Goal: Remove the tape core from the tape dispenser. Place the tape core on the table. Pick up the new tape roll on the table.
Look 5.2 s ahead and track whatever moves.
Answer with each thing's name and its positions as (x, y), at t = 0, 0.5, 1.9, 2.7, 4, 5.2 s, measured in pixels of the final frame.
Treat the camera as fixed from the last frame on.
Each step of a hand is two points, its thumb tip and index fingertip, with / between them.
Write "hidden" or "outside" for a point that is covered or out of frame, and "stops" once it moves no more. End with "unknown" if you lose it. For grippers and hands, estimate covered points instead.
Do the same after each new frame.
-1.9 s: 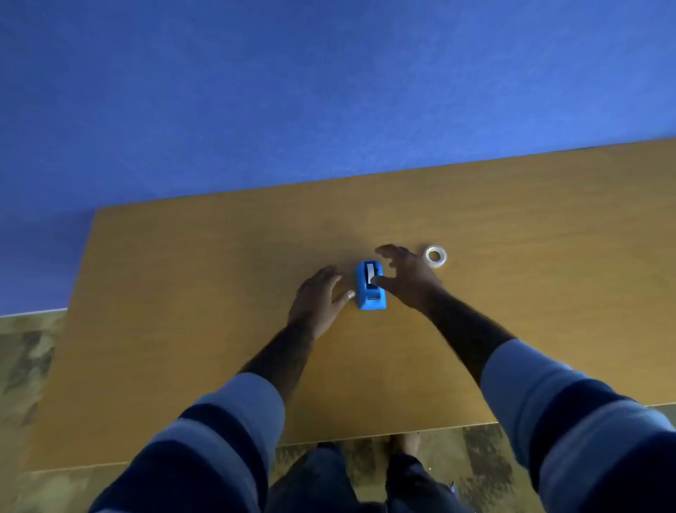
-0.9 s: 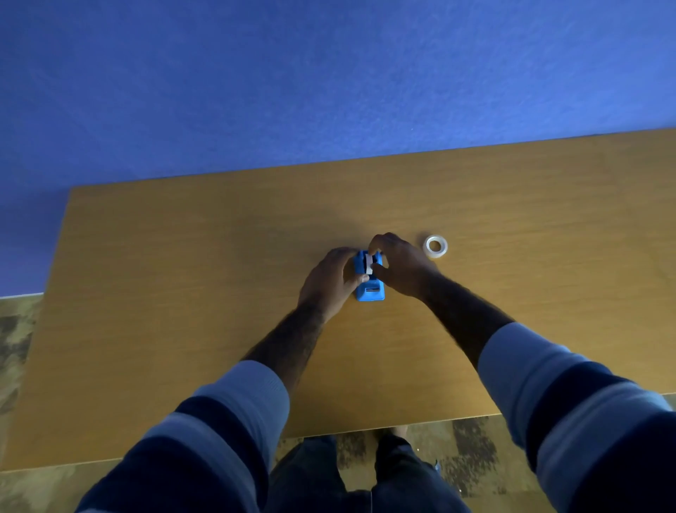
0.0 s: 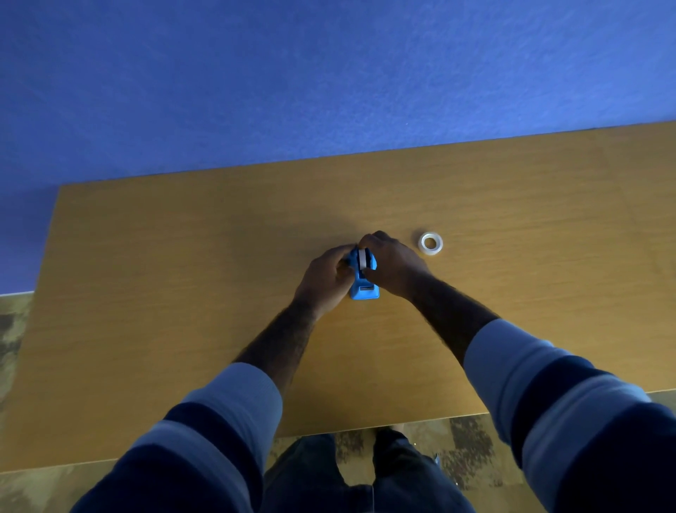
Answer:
white used tape core: (362, 258) (364, 245) (355, 196) stops
small black dispenser spindle: (361, 259) (368, 247) (372, 222) (376, 227) (361, 249) (356, 250)
left hand: (355, 268)/(356, 247) (366, 251)/(357, 246) (347, 194)/(344, 195) (339, 198)/(336, 201) (354, 253)/(355, 249) (353, 257)/(350, 250)
right hand: (364, 273)/(362, 251) (366, 263)/(364, 241) (375, 226)/(376, 222) (377, 232)/(378, 226) (369, 246)/(367, 239) (437, 252)/(447, 234)

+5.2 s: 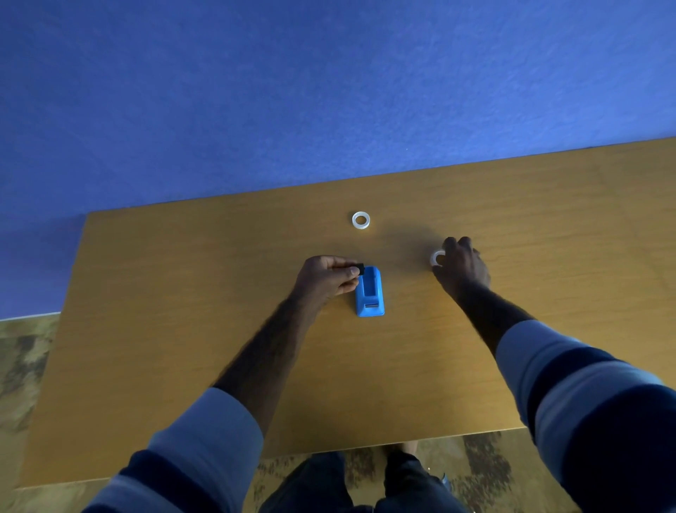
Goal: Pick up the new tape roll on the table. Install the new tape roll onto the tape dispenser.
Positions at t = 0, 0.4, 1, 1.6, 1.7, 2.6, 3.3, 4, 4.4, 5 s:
new clear tape roll: (439, 259) (410, 256) (369, 259) (365, 261) (366, 263) (372, 277) stops
left hand: (356, 275)/(354, 269) (359, 269)/(359, 264) (359, 264)/(359, 259) (360, 267)/(361, 259) (361, 269)/(360, 261) (357, 283)/(354, 268) (358, 288)/(353, 274) (360, 288)/(353, 273) (359, 284)/(354, 270) (369, 289)/(360, 264)
right hand: (439, 269)/(448, 251) (402, 267)/(409, 244) (367, 269)/(367, 245) (365, 274)/(365, 248) (365, 276)/(365, 250) (375, 291)/(368, 267) stops

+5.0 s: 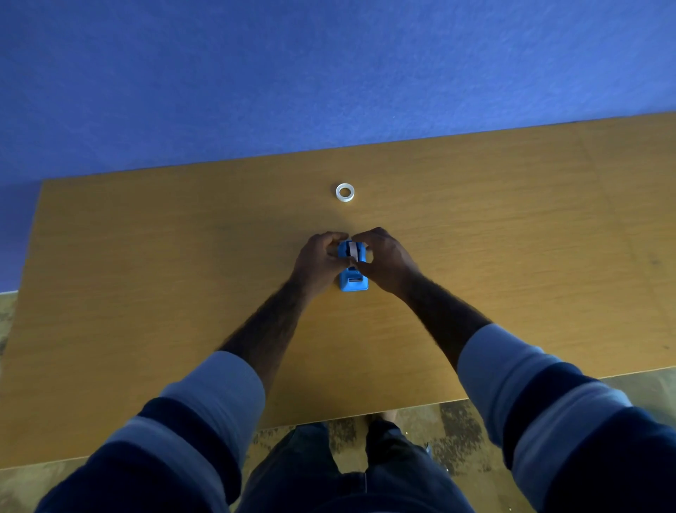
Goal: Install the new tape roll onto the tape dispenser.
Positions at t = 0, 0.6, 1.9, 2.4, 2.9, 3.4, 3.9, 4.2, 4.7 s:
right hand: (358, 265)/(354, 244) (360, 248)/(358, 244) (358, 243)/(359, 243) stops

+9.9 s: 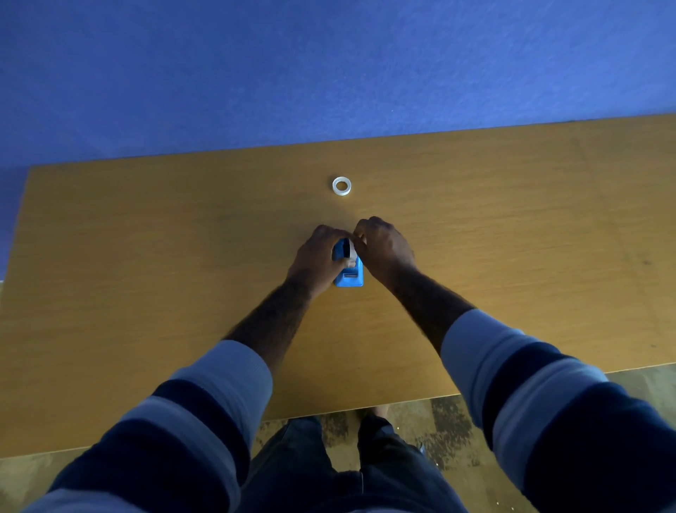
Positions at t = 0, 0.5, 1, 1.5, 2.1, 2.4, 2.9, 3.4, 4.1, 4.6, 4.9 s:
right hand: (356, 236)/(360, 240) (358, 255)/(357, 242) (357, 243)/(355, 238) (357, 240)/(358, 239) (359, 247)/(355, 243) (358, 241)/(355, 241) (356, 249)/(359, 246) (358, 234)/(361, 239) stops

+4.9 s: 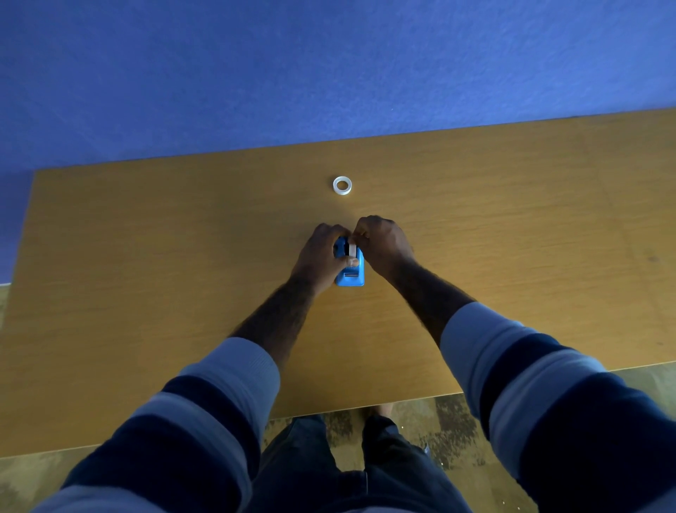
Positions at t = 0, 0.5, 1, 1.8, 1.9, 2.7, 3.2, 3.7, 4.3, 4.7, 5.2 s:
left hand: (354, 263)/(348, 241) (354, 264)/(348, 242) (354, 264)/(348, 241) (349, 292)/(352, 231) (349, 291)/(352, 233) (345, 293)/(349, 234) (346, 290)/(351, 234) (344, 291)/(351, 236) (346, 289)/(342, 221) (343, 286)/(344, 230) (346, 281)/(342, 229)
right hand: (357, 238)/(359, 242) (357, 238)/(358, 242) (361, 244)/(359, 242) (356, 245)/(356, 240) (356, 246)/(357, 240) (366, 260)/(366, 244) (349, 241)/(346, 259) (350, 251)/(345, 257) (351, 256)/(346, 260) (349, 266)/(345, 268) (351, 274)/(344, 278)

